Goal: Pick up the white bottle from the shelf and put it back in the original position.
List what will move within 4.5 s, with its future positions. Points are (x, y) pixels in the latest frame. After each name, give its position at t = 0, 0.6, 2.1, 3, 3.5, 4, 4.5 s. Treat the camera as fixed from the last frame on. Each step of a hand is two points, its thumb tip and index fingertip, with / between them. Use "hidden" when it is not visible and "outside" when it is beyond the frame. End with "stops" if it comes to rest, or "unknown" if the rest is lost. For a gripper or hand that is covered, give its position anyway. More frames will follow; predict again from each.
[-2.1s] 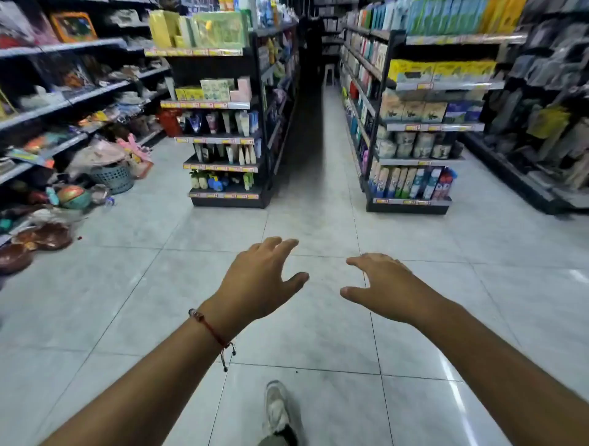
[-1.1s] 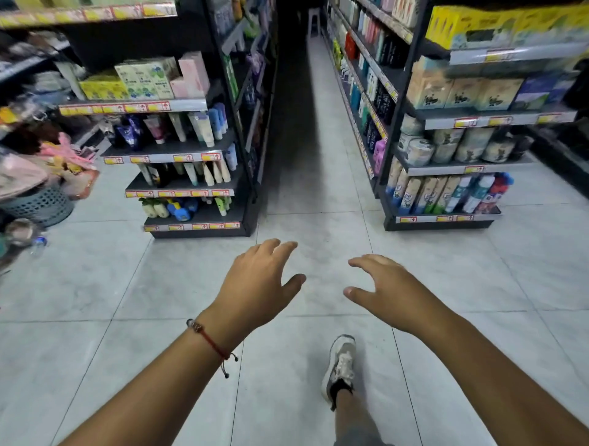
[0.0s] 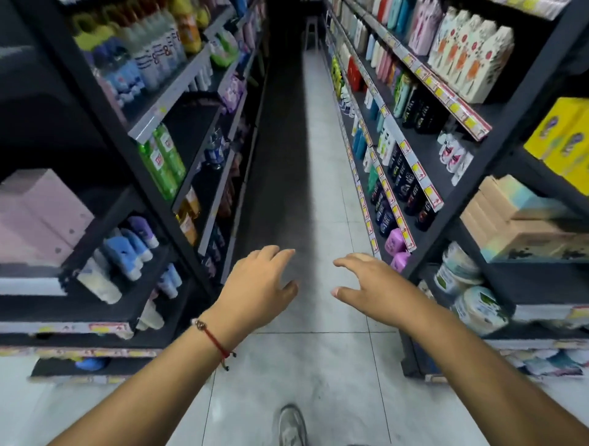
left hand: (299, 280)/(292, 244) (324, 126)/(318, 113) outside outside outside outside outside
right hand: (331, 288)/(334, 260) (338, 141)/(338, 133) outside outside outside outside outside

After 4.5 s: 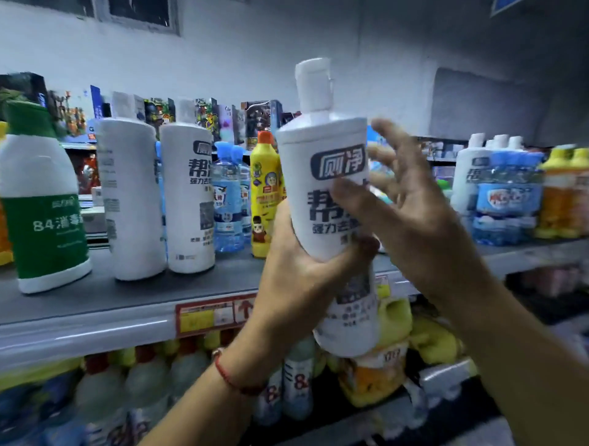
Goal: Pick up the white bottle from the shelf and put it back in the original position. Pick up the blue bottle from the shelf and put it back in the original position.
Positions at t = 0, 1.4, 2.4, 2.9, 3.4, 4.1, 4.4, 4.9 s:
white toilet cleaner bottle with dark lettering: (329, 221) outside outside (545, 225) (519, 215) (504, 196) (503, 180) (496, 193)
blue dish soap bottle: (493, 202) (493, 202) (493, 202) (493, 202) (495, 202) outside outside outside
left hand: (367, 243)/(333, 205) outside outside outside/(556, 204) (563, 211)/(531, 192) (549, 196)/(512, 177) (534, 194)/(515, 161) (536, 196)/(494, 181)
right hand: (334, 189)/(360, 123) outside outside outside/(569, 185) (489, 182)/(505, 142) outside outside outside

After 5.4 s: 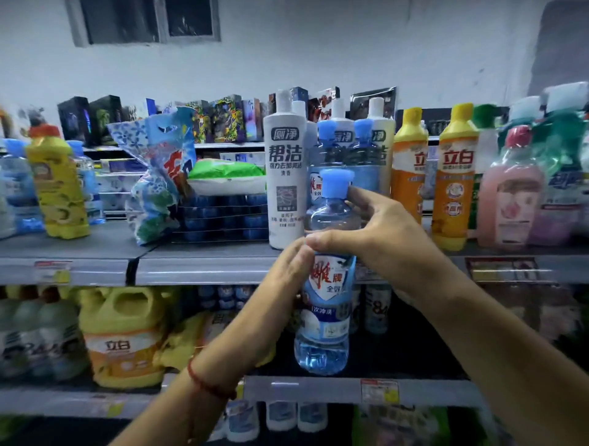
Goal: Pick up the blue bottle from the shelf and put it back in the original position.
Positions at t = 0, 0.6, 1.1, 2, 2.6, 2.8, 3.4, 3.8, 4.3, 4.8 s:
blue dish soap bottle: (329, 276) (229, 384) (52, 422) outside outside outside outside outside stops
left hand: (320, 243)/(330, 236) (198, 336)/(241, 347) (22, 380)/(82, 374) outside outside outside outside outside outside outside
right hand: (309, 242)/(313, 201) outside/(224, 385) outside/(58, 409) outside outside outside outside/(12, 179) outside outside outside

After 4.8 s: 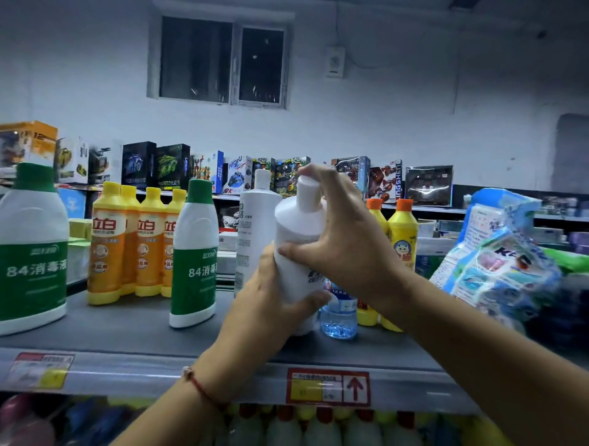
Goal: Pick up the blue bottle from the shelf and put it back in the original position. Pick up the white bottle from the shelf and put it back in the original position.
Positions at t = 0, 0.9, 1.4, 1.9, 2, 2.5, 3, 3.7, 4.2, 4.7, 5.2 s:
white toilet cleaner bottle with dark lettering: (300, 262) (521, 380) outside hidden hidden hidden outside outside outside outside outside
left hand: (328, 293)/(285, 243) outside/(560, 353) outside unknown
right hand: (281, 247)/(298, 174) outside/(545, 397) unknown

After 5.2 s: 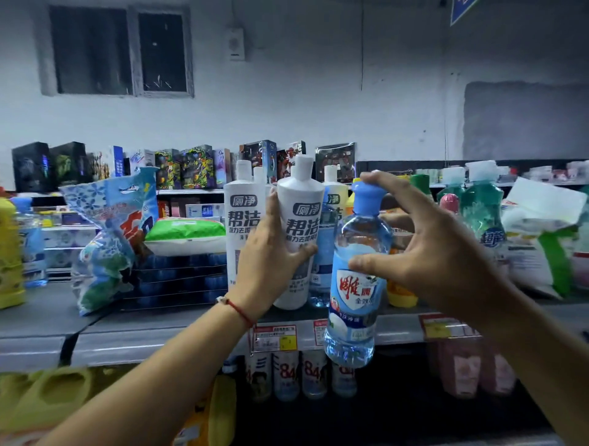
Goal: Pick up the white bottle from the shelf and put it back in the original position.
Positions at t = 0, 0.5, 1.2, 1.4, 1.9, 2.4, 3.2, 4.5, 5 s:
white toilet cleaner bottle with dark lettering: (298, 237) (294, 234) (286, 234) stops
blue dish soap bottle: (357, 278) (368, 302) (352, 338) (331, 379) (292, 416) outside outside outside outside
left hand: (314, 247)/(272, 187) (309, 240)/(294, 190) (343, 324)/(334, 284) (353, 374)/(341, 344) (309, 387)/(306, 376) outside outside outside outside
right hand: (353, 268)/(359, 182) (355, 288)/(361, 208) (345, 314)/(344, 237) (327, 352)/(322, 269) outside/(314, 407) outside outside outside outside

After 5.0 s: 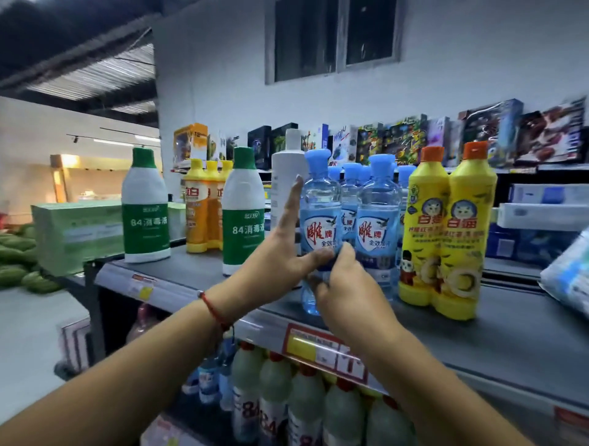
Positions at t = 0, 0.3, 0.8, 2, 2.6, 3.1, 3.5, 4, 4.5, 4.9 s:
white toilet cleaner bottle with green lettering: (288, 204) (288, 204) (288, 204) (282, 212) (258, 209) (408, 388) hidden hidden hidden hidden
left hand: (336, 253)/(303, 173) (332, 263)/(310, 173) (333, 257)/(316, 187) (243, 263)/(232, 206) (275, 269)/(226, 196) outside/(431, 377) unknown
right hand: (308, 273)/(336, 247) (315, 267)/(352, 233) (312, 279)/(346, 233) (244, 172)/(262, 124) (206, 144)/(256, 52) (456, 429)/(503, 275) unknown

